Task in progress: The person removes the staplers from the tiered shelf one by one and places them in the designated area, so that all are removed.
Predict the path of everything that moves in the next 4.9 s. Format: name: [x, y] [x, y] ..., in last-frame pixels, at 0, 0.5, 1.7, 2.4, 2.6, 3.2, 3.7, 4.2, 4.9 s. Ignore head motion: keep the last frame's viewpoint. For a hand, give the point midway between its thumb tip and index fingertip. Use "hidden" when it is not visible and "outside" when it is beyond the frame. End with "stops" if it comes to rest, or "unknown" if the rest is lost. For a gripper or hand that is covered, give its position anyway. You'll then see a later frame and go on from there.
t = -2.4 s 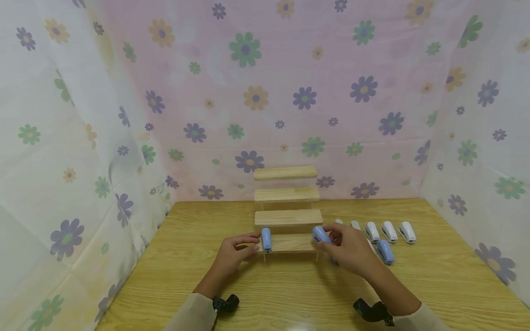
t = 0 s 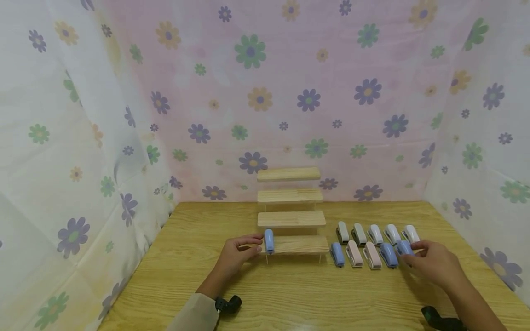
right hand: [411, 252] [412, 257] [412, 257] [408, 243] [401, 239] [377, 234] [357, 228] [337, 223] [310, 225]

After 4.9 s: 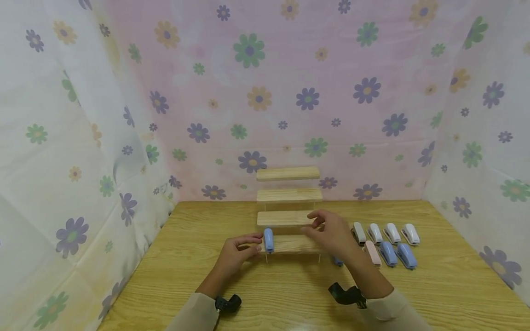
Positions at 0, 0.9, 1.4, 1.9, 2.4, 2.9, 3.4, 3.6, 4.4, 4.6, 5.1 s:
blue mini stapler: [268, 240] [268, 240] [268, 240] [268, 238] [269, 239] [272, 239] [289, 235] [301, 235] [367, 235] [378, 236] [400, 241]
right hand: [309, 224] [285, 232] [277, 237] [273, 239] [273, 240] [278, 241] [295, 238] [306, 238] [375, 238] [386, 239] [407, 241]

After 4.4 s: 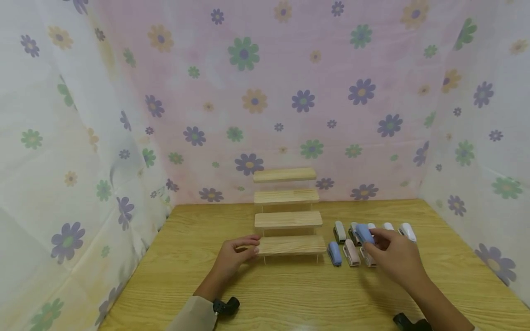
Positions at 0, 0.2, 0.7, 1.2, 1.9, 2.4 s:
blue mini stapler: [364, 234] [375, 235] [397, 240] [413, 243] [419, 251] [420, 251]
right hand: [371, 237] [383, 239] [404, 240] [422, 244] [426, 255] [427, 256]

